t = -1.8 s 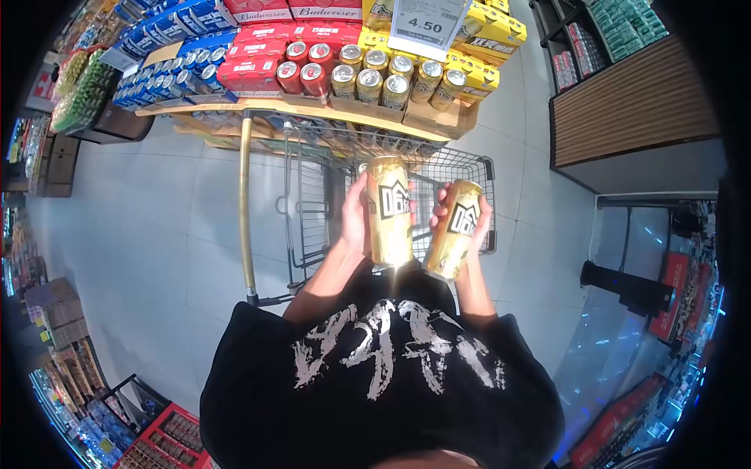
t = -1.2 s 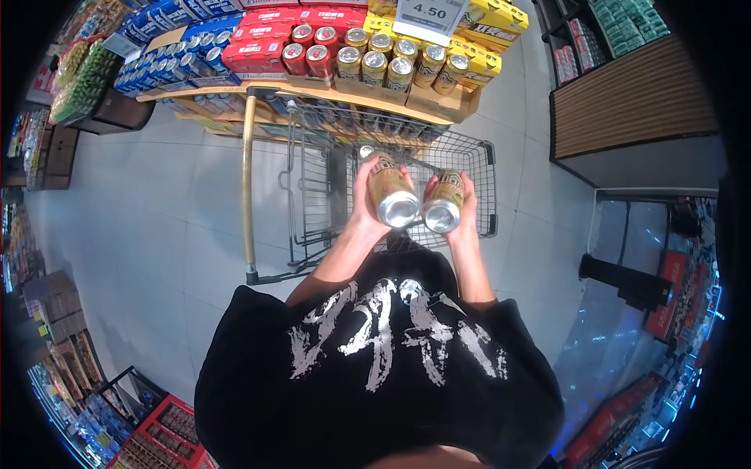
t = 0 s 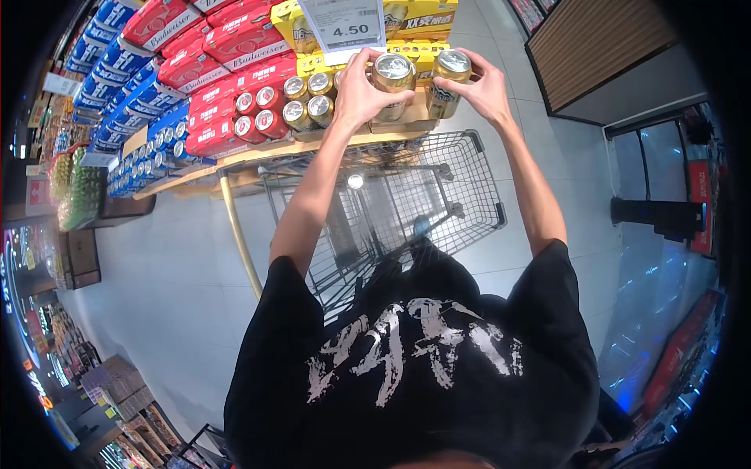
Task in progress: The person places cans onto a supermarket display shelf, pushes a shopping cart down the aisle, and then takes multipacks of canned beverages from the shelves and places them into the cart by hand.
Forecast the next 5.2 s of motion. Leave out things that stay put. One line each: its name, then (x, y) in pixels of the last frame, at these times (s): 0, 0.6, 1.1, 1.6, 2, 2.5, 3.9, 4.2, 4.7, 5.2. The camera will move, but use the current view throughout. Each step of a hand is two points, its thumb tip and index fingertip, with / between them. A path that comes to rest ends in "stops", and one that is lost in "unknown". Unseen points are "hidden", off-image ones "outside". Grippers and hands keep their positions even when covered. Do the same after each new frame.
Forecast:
gold beer can: (392, 84) (388, 100) (382, 105) stops
gold beer can: (448, 82) (433, 76) (429, 84) stops
gold beer can: (356, 183) (356, 183) (356, 183) (356, 183) (356, 183) (358, 185) (403, 247) (405, 254) (431, 145) (428, 100)
left hand: (408, 93)/(382, 60) (394, 109)/(392, 81) (385, 110)/(384, 83) (387, 112)/(382, 90) (360, 200)/(349, 181) (364, 192)/(359, 176) (415, 271)/(389, 244) (422, 269)/(386, 238) (409, 181)/(408, 173) (301, 238)/(285, 227)
right hand: (440, 81)/(455, 53) (430, 80)/(434, 57) (432, 89)/(428, 64) (435, 89)/(439, 71) (438, 237)/(433, 221) (431, 222)/(429, 213) (418, 189)/(402, 187) (414, 205)/(394, 226) (443, 134)/(452, 120) (418, 100)/(440, 76)

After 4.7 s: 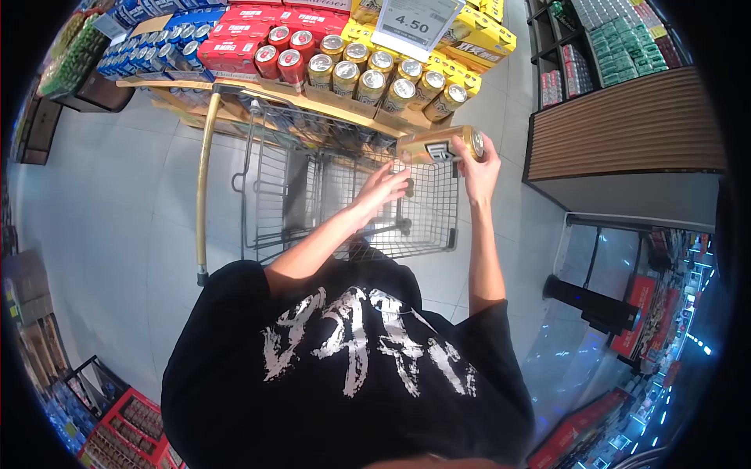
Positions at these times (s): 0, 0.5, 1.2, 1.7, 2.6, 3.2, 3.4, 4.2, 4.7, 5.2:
gold beer can: (440, 147) (446, 112) (437, 120) (437, 120) hidden hidden hidden hidden hidden hidden
wire shopping cart with yellow handle: (334, 193) (334, 193) (329, 193) (330, 196) (302, 218) (230, 222) (206, 229) (142, 243) (105, 246) (92, 238)
left hand: (404, 169)/(400, 165) (277, 179)/(267, 161) (205, 236)/(202, 248) (213, 268)/(215, 270) (202, 326)/(191, 315) (138, 314)/(137, 305) (120, 315)/(120, 308) (97, 338)/(99, 337) (92, 339)/(86, 337) (76, 316)/(64, 308)
right hand: (456, 141)/(466, 136) (438, 108)/(464, 99) (401, 150)/(417, 131) (248, 262)/(257, 242) (221, 280)/(224, 258) (159, 281)/(162, 277) (135, 288)/(139, 282) (98, 314)/(104, 310) (93, 312)/(94, 309) (88, 277)/(88, 275)

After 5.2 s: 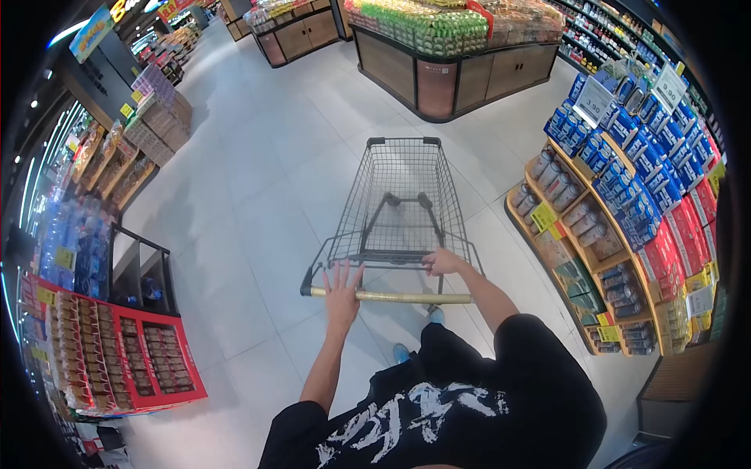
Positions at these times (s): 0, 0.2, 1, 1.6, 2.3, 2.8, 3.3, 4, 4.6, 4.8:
wire shopping cart with yellow handle: (399, 217) (392, 209) (420, 172) (460, 138) (493, 116) (507, 106) (523, 103) (543, 105) (548, 105) (549, 104)
left hand: (360, 290)/(360, 262) (366, 278)/(365, 257) (397, 201)/(397, 174) (431, 131)/(435, 119) (459, 83)/(468, 78) (479, 67)/(486, 66) (498, 61)/(503, 64) (527, 61)/(528, 66) (534, 62)/(542, 63) (534, 60)/(544, 62)
right hand: (435, 274)/(425, 267) (434, 260)/(425, 253) (448, 193)/(445, 192) (477, 142)/(473, 138) (497, 108)/(496, 106) (513, 90)/(511, 88) (528, 88)/(526, 86) (552, 87)/(551, 86) (552, 71)/(557, 72) (551, 69)/(559, 70)

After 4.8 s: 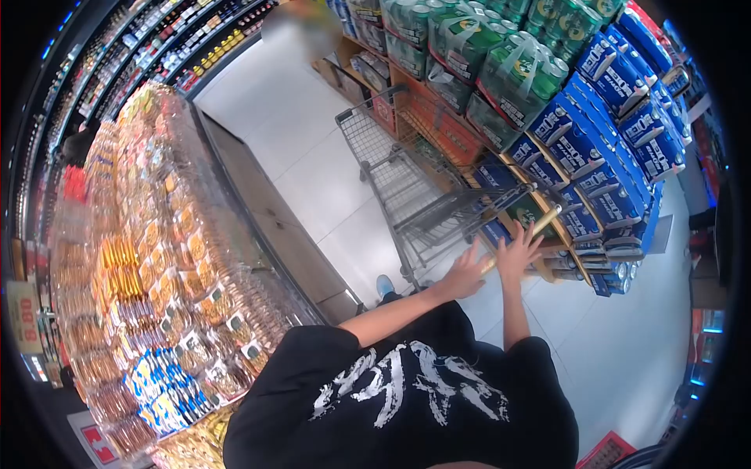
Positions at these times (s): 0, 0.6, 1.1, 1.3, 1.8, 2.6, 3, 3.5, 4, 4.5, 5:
green shrink-wrapped multipack of cans: (520, 80) (520, 80) (520, 80) (520, 80) (520, 80) (522, 85) (518, 83) (500, 79) (412, 108) (372, 77) (345, 55)
left hand: (482, 282)/(492, 257) (432, 262)/(443, 239) (323, 174)/(335, 161) (306, 169)/(315, 155) (331, 153)/(339, 150) (363, 124)/(369, 125) (381, 105)/(389, 109) (394, 94)/(404, 102) (409, 93)/(422, 122) (339, 30)/(380, 39) (286, 40)/(317, 1)
right hand: (503, 240)/(515, 221) (510, 231)/(519, 218) (490, 240)/(501, 234) (491, 240)/(499, 234) (520, 133)/(535, 127) (530, 60)/(532, 64) (530, 63)/(536, 66) (530, 60)/(515, 74) (450, 27)/(429, 49) (437, 38)/(404, 49) (417, 5)/(400, 27)

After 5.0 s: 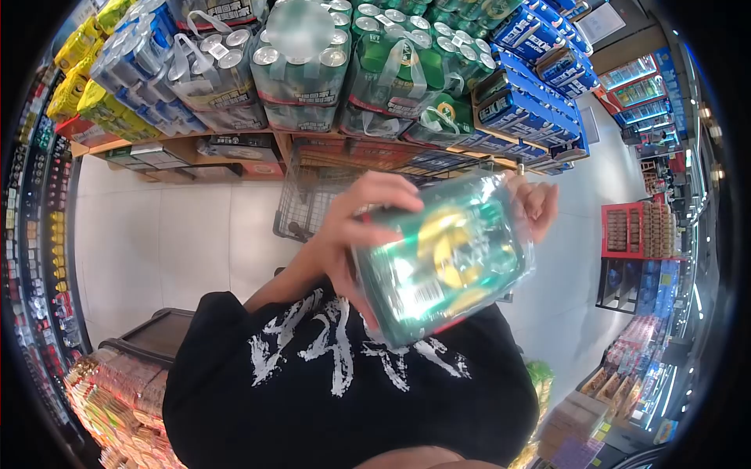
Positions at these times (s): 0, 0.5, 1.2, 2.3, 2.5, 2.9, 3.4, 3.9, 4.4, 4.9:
green shrink-wrapped multipack of cans: (441, 256) (397, 218) (390, 201) (370, 205) (367, 212) (360, 224) (384, 232) stops
left hand: (373, 314)/(403, 235) (364, 195)/(397, 197) (351, 180)/(385, 184) (320, 193)/(329, 192) (346, 204)/(339, 201) (348, 243)/(349, 227) (369, 251)/(363, 242) (384, 249)/(388, 232) (347, 231)/(347, 223) (317, 244)/(310, 243)
right hand: (556, 190)/(529, 212) (533, 154)/(523, 178) (488, 151)/(482, 168) (419, 168)/(415, 191) (366, 190)/(371, 209) (351, 217)/(360, 225) (376, 232)/(380, 237) (386, 246)/(383, 241) (453, 135)/(456, 122) (458, 86)/(471, 76)

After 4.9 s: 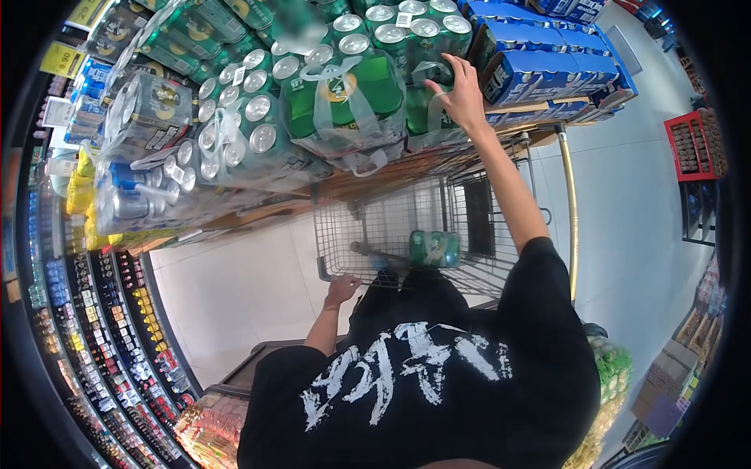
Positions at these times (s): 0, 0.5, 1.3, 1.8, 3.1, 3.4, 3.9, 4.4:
green shrink-wrapped multipack of cans: (437, 115) (443, 114) (453, 251) (412, 312) (433, 324) (445, 372) (417, 297) (395, 278)
left hand: (361, 282)/(356, 281) (364, 272)/(361, 266) (389, 247)/(426, 264) (279, 316)/(355, 289) (373, 407)/(314, 290) (366, 402)/(333, 329) (301, 298)/(366, 287) (348, 264)/(398, 267)
right hand: (432, 80)/(441, 58) (430, 98)/(435, 111) (494, 302)/(502, 307) (559, 382)/(543, 379) (508, 364)/(467, 347) (511, 377)/(476, 354) (515, 295)/(487, 274) (397, 287)/(419, 313)

